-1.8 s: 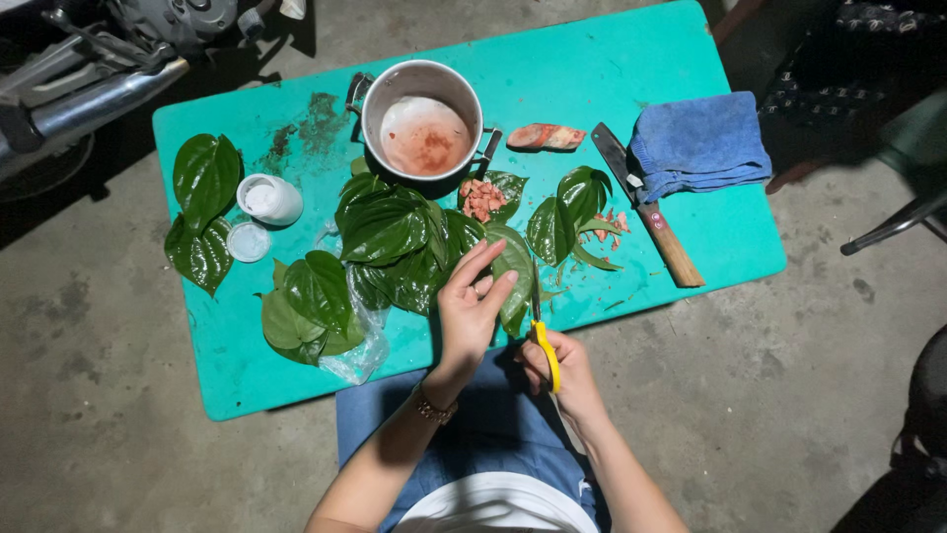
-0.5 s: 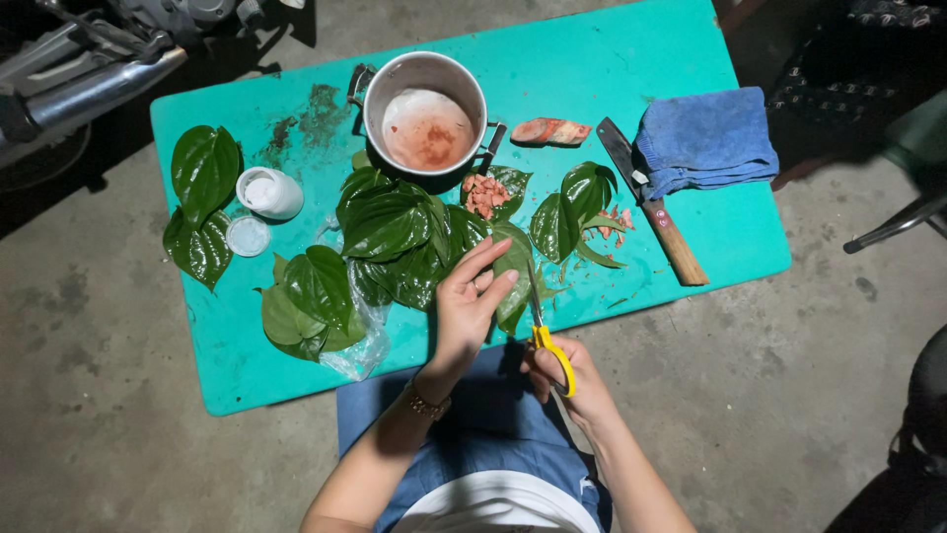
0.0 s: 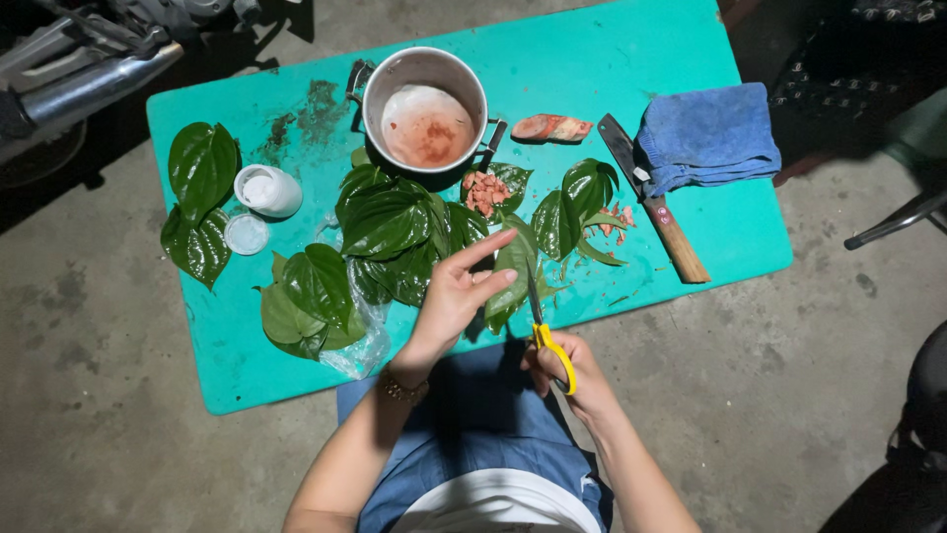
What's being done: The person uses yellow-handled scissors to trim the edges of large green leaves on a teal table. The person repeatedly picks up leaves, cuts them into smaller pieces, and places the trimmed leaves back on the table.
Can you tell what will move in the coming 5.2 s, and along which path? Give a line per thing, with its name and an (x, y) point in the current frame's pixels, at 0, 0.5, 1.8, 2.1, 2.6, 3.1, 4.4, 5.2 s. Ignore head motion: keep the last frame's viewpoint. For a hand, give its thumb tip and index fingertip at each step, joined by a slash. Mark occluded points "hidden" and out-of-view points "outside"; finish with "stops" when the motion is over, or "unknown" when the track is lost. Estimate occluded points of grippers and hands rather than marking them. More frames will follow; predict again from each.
yellow-handled scissors: (540, 329) (540, 326) (525, 333) (533, 324) (521, 325) (548, 268) (591, 256) (535, 323)
large green leaf: (511, 272) (508, 278) (386, 219) (387, 232) stops
large green leaf: (318, 283) (318, 283) (318, 283) (318, 283) (305, 276) (480, 293) (522, 296) (501, 269)
left hand: (511, 278)/(512, 234) (510, 283)/(517, 241) (380, 240)/(354, 193) (277, 280)/(263, 269) (296, 258)/(283, 262) (479, 280)/(470, 251) (525, 304)/(545, 275) (504, 275)/(510, 238)
right hand: (544, 351)/(531, 356) (536, 350)/(531, 361) (518, 357)/(510, 367) (529, 343)/(514, 354) (517, 349)/(505, 361) (515, 299)/(518, 285) (552, 281)/(559, 271) (531, 350)/(515, 352)

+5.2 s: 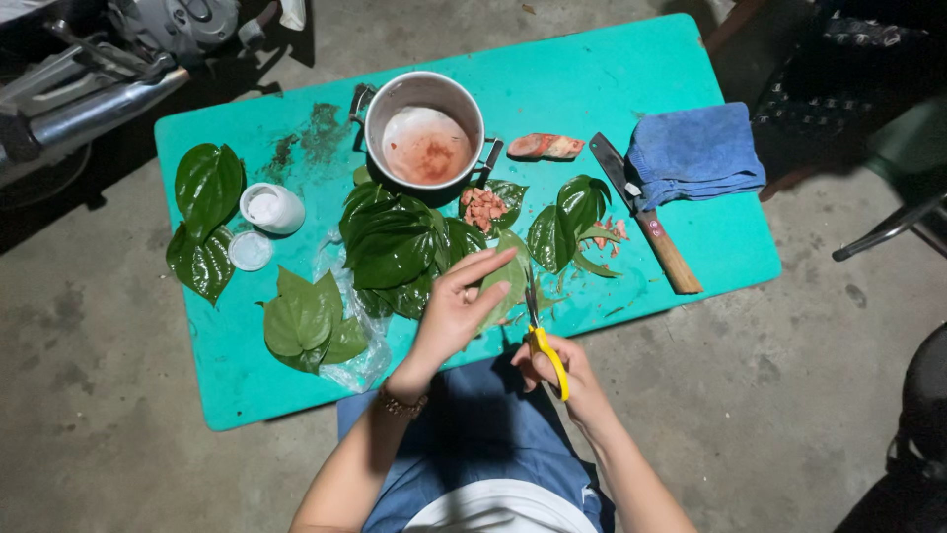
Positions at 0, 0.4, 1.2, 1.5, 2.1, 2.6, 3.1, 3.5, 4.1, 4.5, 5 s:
left hand: (507, 285)/(513, 248) (510, 289)/(517, 252) (505, 297)/(519, 259) (503, 300)/(510, 260) (502, 304)/(514, 256) (500, 299)/(511, 267) (507, 290)/(509, 249) (510, 292)/(509, 246) (508, 285)/(501, 237) (512, 289)/(504, 239) (512, 293)/(510, 244)
right hand: (534, 358)/(518, 361) (538, 350)/(520, 365) (544, 353)/(528, 369) (545, 353)/(534, 369) (548, 356)/(536, 368) (544, 348)/(537, 364) (538, 355)/(522, 365) (536, 350)/(524, 364) (532, 366)/(519, 366) (532, 360)/(514, 367) (541, 356)/(521, 371)

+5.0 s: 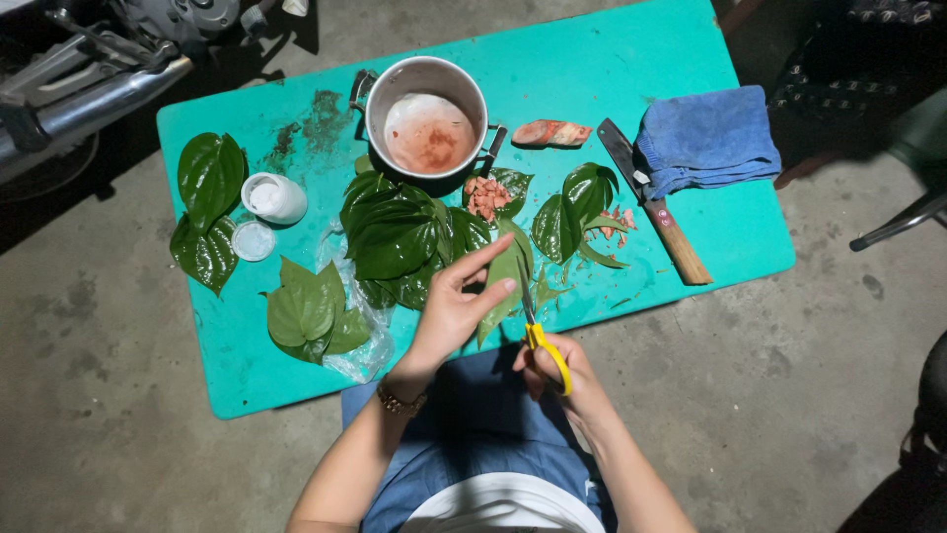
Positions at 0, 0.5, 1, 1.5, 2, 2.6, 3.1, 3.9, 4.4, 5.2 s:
yellow-handled scissors: (534, 329) (535, 326) (535, 327) (520, 343) (523, 340) (534, 331) (526, 337) (568, 277) (616, 254) (624, 252)
large green leaf: (505, 275) (503, 280) (496, 284) (456, 261) (411, 226) (403, 241) stops
large green leaf: (300, 306) (300, 306) (300, 306) (300, 306) (300, 306) (300, 306) (314, 312) (496, 302) (537, 297) (552, 305)
left hand: (512, 287)/(509, 237) (510, 291)/(513, 240) (504, 295)/(515, 243) (454, 278)/(452, 226) (413, 242)/(391, 193) (274, 321)/(281, 302) (319, 329)/(320, 300) (501, 292)/(498, 277) (520, 271)/(534, 259) (549, 324)/(570, 290)
right hand: (541, 350)/(522, 366) (544, 351)/(528, 365) (542, 348)/(527, 365) (527, 365)/(512, 380) (526, 359)/(515, 378) (536, 348)/(526, 368) (527, 353)/(518, 374) (527, 307)/(532, 280) (572, 281)/(577, 262) (582, 284)/(589, 265)

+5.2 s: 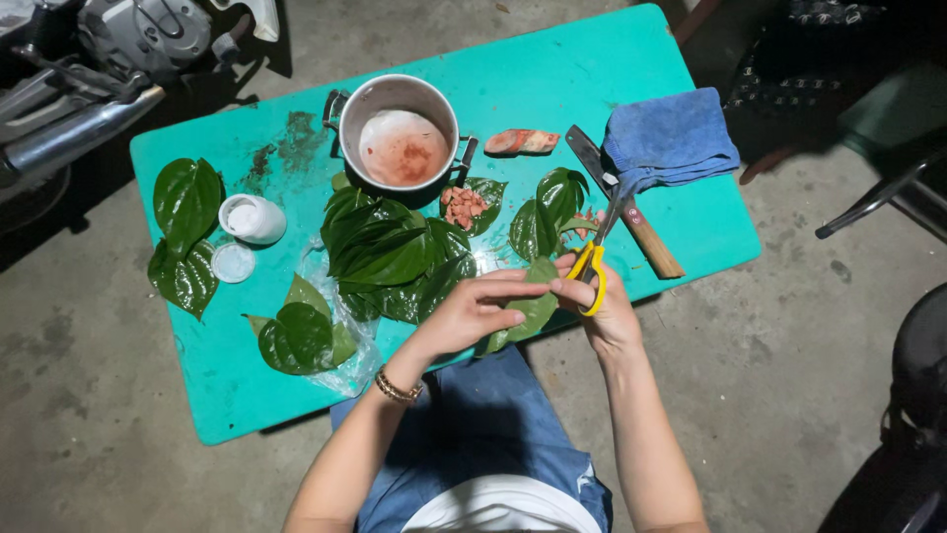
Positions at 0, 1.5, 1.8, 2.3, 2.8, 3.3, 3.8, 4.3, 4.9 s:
yellow-handled scissors: (593, 250) (513, 334) (517, 335) (521, 339) (526, 343) (511, 347) stops
large green leaf: (527, 305) (474, 285) (479, 297) (471, 300) (467, 303) (476, 279) (482, 285) (480, 289) (473, 289)
left hand: (524, 323)/(543, 289) (470, 302)/(475, 254) (474, 315)/(488, 267) (467, 315)/(486, 261) (459, 314)/(486, 265) (475, 298)/(467, 236) (481, 305)/(466, 245) (476, 309)/(471, 248) (473, 310)/(464, 249)
right hand: (555, 283)/(562, 264) (513, 352)/(500, 372) (525, 356)/(501, 370) (525, 360)/(513, 379) (525, 364)/(521, 382) (508, 372)/(495, 375) (517, 364)/(498, 374) (518, 369)/(503, 377) (509, 369)/(502, 378)

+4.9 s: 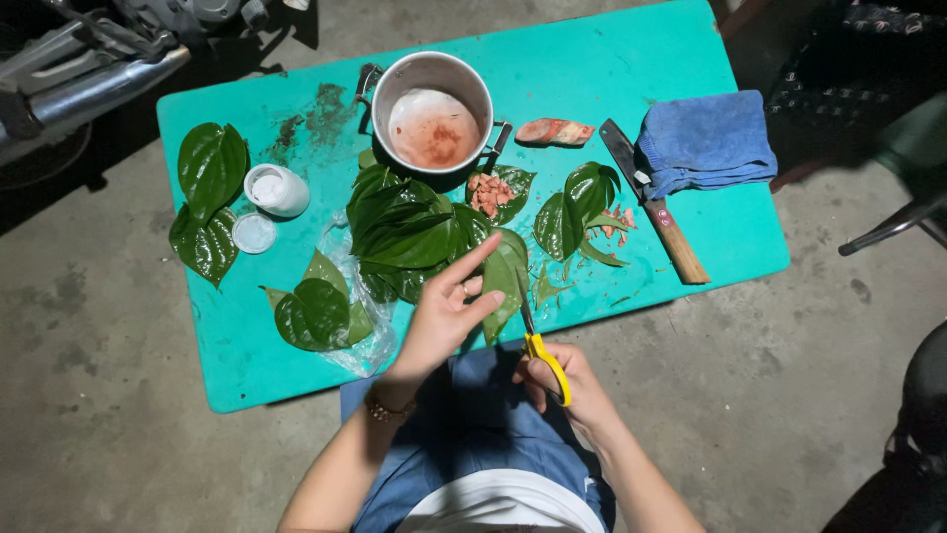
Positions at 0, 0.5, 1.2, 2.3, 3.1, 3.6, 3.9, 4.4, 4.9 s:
yellow-handled scissors: (533, 339) (532, 341) (531, 337) (548, 337) (548, 333) (538, 331) (545, 332) (528, 330) (539, 303)
large green leaf: (503, 280) (499, 280) (495, 286) (461, 280) (399, 217) (411, 222) (414, 234) stops
large green leaf: (312, 314) (312, 314) (312, 314) (312, 314) (312, 314) (312, 314) (312, 314) (325, 307) (376, 304)
left hand: (501, 301)/(496, 239) (495, 300)/(499, 233) (491, 306)/(508, 242) (470, 295)/(475, 265) (408, 244)/(359, 188) (418, 232)/(359, 179) (411, 236)/(354, 180) (320, 320)/(278, 314) (363, 304)/(357, 284)
right hand: (531, 363)/(522, 371) (529, 366)/(524, 378) (531, 361)/(523, 372) (549, 360)/(527, 371) (545, 355)/(527, 366) (533, 351)/(517, 363) (539, 350)/(522, 364) (522, 349)/(509, 364) (514, 335)/(511, 325)

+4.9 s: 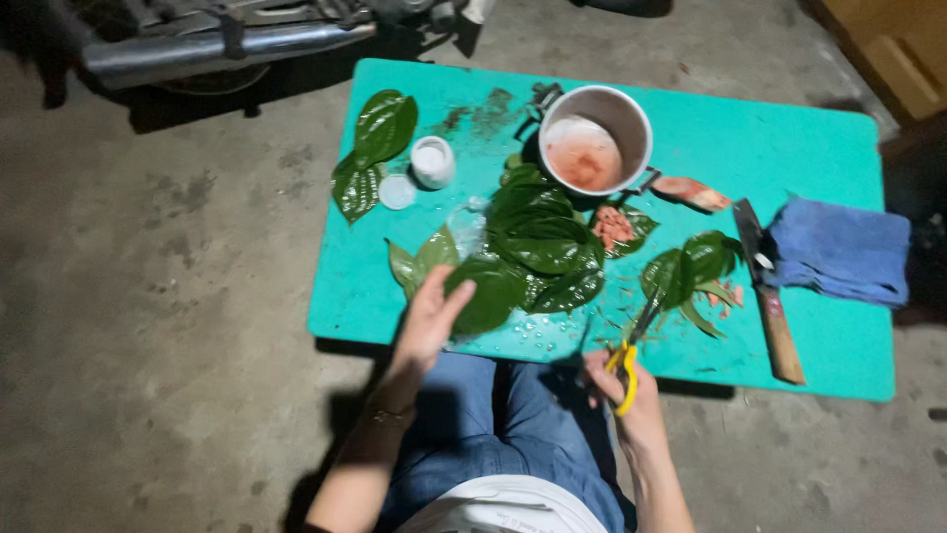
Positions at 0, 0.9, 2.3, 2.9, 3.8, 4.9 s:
yellow-handled scissors: (629, 348) (734, 323) (636, 372) (640, 377) (634, 383) (621, 381)
large green leaf: (484, 293) (655, 332) (634, 317) (627, 329) (628, 305) (621, 315)
left hand: (470, 289)/(468, 270) (646, 339)/(660, 322) (624, 325)/(646, 294) (618, 333)/(648, 307) (616, 314)/(639, 282) (616, 326)/(622, 281)
right hand: (595, 369)/(592, 359) (694, 335)/(684, 323) (632, 391)/(600, 397) (631, 402)/(611, 402) (627, 411)/(603, 407) (612, 399)/(595, 414)

